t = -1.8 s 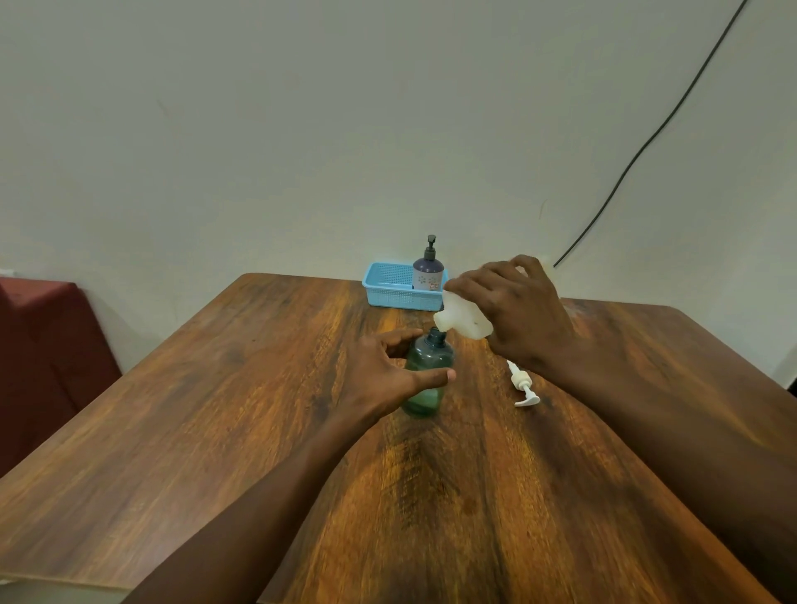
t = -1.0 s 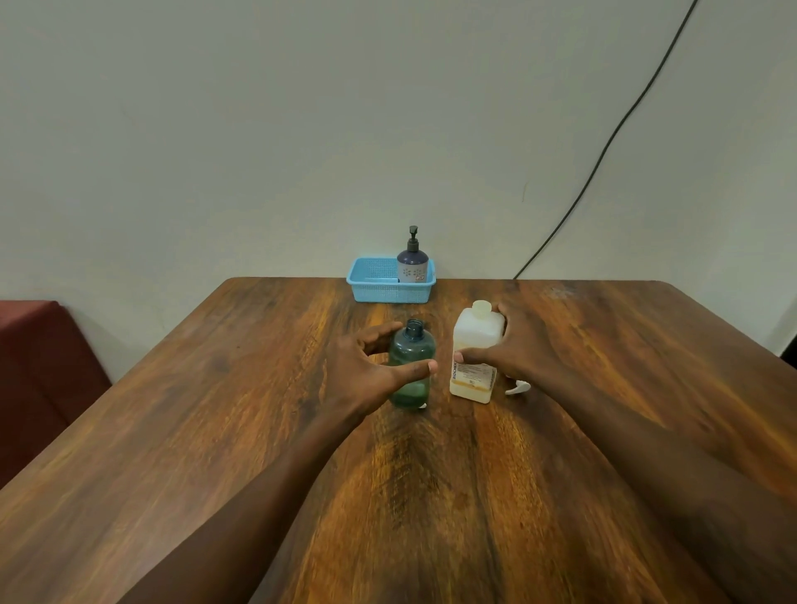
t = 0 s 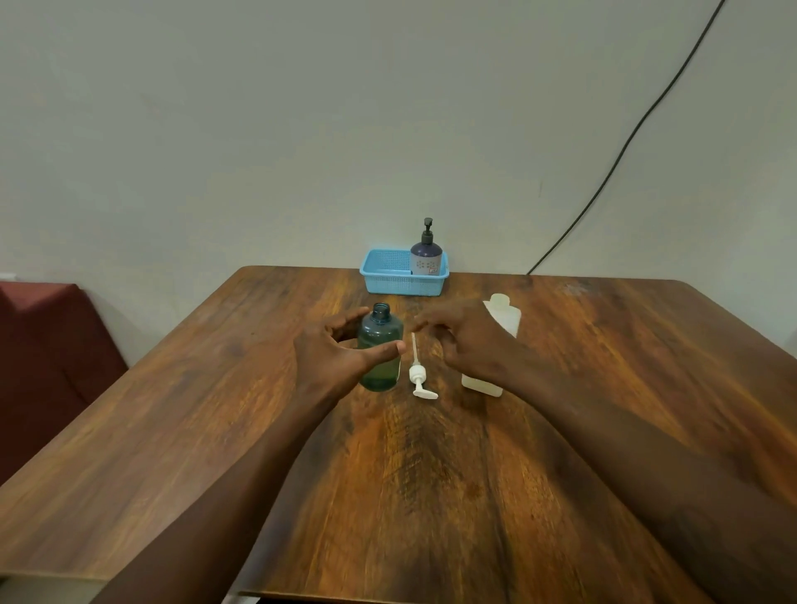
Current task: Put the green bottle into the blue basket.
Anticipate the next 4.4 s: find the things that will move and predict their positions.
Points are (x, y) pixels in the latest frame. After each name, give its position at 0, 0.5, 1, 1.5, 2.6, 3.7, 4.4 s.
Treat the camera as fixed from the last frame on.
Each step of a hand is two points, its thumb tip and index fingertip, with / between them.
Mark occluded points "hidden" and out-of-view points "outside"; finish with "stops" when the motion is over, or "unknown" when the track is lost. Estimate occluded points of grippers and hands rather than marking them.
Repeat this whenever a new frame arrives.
green bottle: (380, 349) (367, 360) (370, 358) (378, 357) (402, 347) (407, 342) (407, 341)
short white pump cap: (418, 375) (418, 377) (415, 270) (442, 240) (408, 286) stops
left hand: (400, 343)/(369, 305) (385, 354)/(352, 318) (389, 353)/(358, 317) (398, 351)/(368, 315) (425, 331)/(392, 283) (424, 326)/(401, 283) (423, 324)/(404, 283)
right hand: (433, 339)/(412, 327) (425, 385)/(402, 376) (412, 277)/(417, 256) (436, 245)/(436, 233) (391, 301)/(418, 283) (413, 296)/(405, 247) (412, 291)/(408, 242)

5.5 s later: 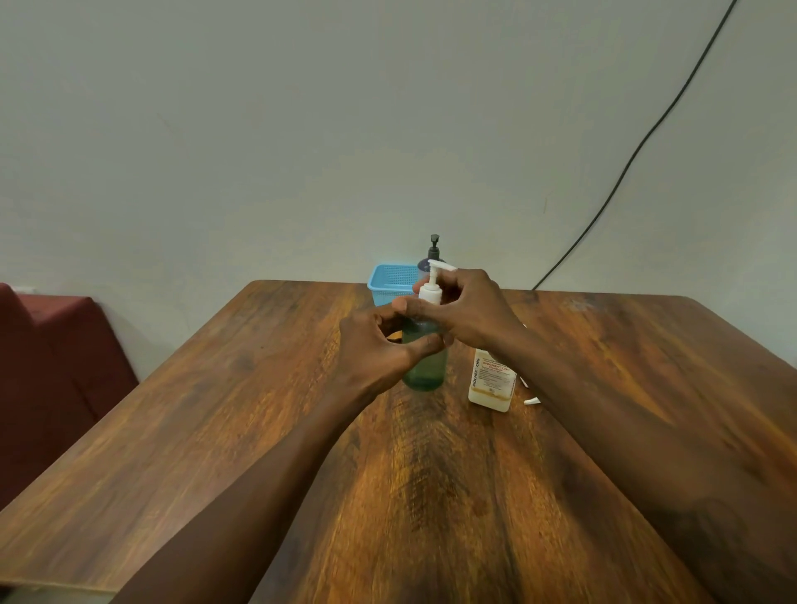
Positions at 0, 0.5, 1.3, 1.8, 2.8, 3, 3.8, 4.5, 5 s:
green bottle: (425, 351) (425, 348) (423, 343) (426, 341) (416, 332) (415, 328) (403, 294) (396, 255) (394, 264)
short white pump cap: (431, 288) (431, 285) (431, 287) (431, 280) (419, 272) (420, 267) (412, 246) (399, 223) (395, 233)
left hand: (442, 333)/(415, 296) (450, 332)/(420, 289) (449, 337)/(396, 278) (447, 326)/(417, 287) (435, 315)/(399, 276) (434, 308)/(399, 273) (427, 282)/(398, 252) (410, 253)/(396, 237) (405, 262)/(395, 248)
right hand: (400, 297)/(416, 284) (420, 294)/(431, 255) (414, 302)/(441, 266) (420, 292)/(416, 276) (407, 283)/(426, 246) (410, 275)/(427, 236) (406, 262)/(415, 242) (396, 235)/(401, 227) (395, 243)/(400, 237)

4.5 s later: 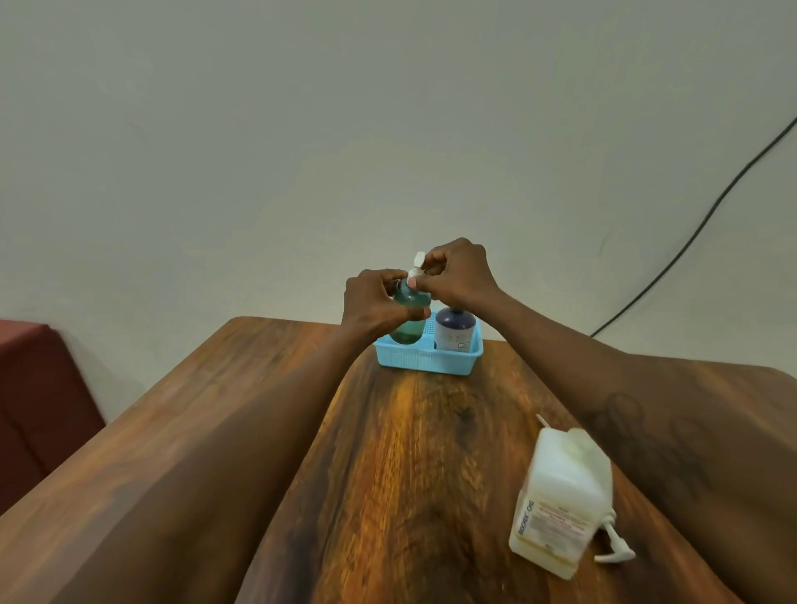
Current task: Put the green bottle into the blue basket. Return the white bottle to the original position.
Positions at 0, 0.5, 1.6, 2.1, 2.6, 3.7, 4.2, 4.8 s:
green bottle: (410, 311) (408, 318) (403, 329) stops
white rectangular bottle: (562, 502) (562, 502) (562, 502) (562, 502) (557, 496) (468, 459) (475, 465) (522, 464)
short white pump cap: (416, 269) (411, 277) (403, 300) stops
long white pump cap: (609, 528) (609, 528) (609, 528) (609, 528) (609, 528) (737, 324) (682, 330) (577, 369)
left hand: (429, 308)/(412, 284) (421, 314)/(408, 294) (420, 317)/(393, 297) (538, 394)/(519, 367) (593, 526)/(562, 433) (516, 471)/(472, 389) (526, 475)/(479, 387) (581, 460)/(514, 375)
right hand: (412, 284)/(419, 273) (410, 291)/(416, 282) (430, 303)/(433, 297) (545, 356)/(547, 344) (619, 475)/(589, 465) (726, 298)/(695, 309) (665, 305)/(640, 306) (563, 381)/(539, 351)

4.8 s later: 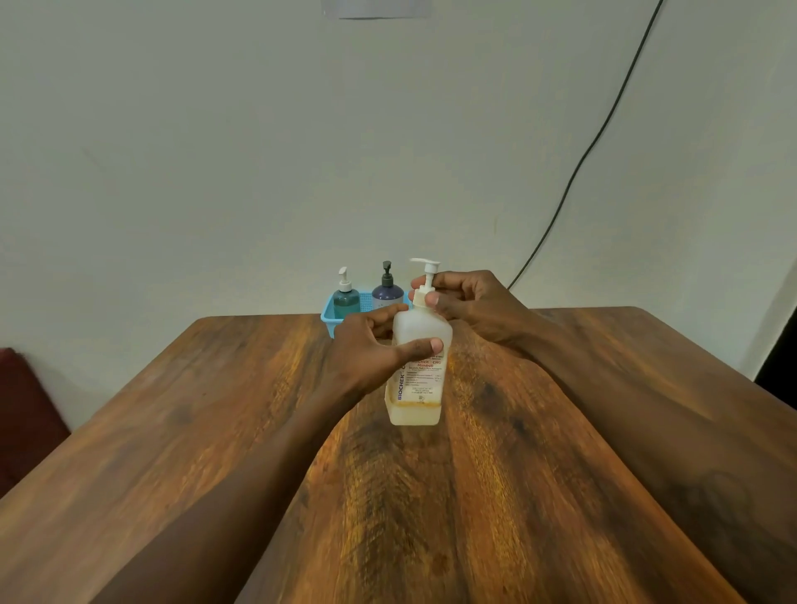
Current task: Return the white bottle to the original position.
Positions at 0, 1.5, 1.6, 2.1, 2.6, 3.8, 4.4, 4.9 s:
white rectangular bottle: (418, 365) (424, 357) (423, 358) (419, 359) (423, 353) (549, 290) (545, 292) (543, 292)
long white pump cap: (426, 286) (431, 284) (430, 283) (420, 284) (420, 280) (559, 239) (556, 253) (553, 251)
left hand: (437, 341)/(406, 307) (445, 338)/(416, 301) (444, 336)/(412, 297) (438, 333)/(405, 300) (439, 335)/(410, 300) (563, 280)/(548, 259) (557, 286)/(541, 273) (556, 284)/(535, 270)
right hand: (428, 300)/(418, 287) (408, 303)/(430, 280) (410, 295)/(426, 271) (420, 298)/(427, 259) (413, 301)/(419, 261) (548, 251)/(561, 247) (546, 262)/(556, 260) (547, 263)/(555, 262)

